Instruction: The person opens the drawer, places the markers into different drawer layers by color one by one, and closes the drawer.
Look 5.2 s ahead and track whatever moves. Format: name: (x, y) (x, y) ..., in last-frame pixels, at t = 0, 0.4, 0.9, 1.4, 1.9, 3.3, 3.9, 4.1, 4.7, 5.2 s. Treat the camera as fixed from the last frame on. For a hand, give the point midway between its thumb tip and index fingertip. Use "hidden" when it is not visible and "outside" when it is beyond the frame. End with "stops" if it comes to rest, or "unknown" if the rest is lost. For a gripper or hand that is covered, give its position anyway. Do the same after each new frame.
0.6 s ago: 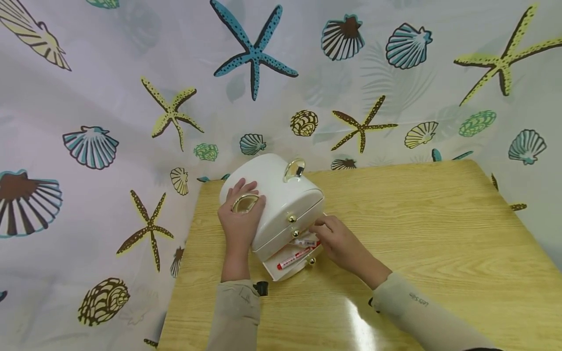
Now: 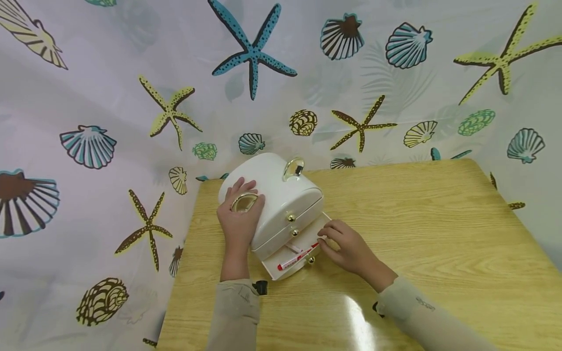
white drawer with gold knob: (299, 253) (299, 253) (299, 253) (300, 252) (300, 252) (296, 247) (294, 245) (294, 245) (292, 242) (288, 242)
right hand: (320, 237) (322, 246) (319, 257) (316, 264) (311, 262) (305, 255) (302, 252) (301, 250) (299, 247) (295, 244)

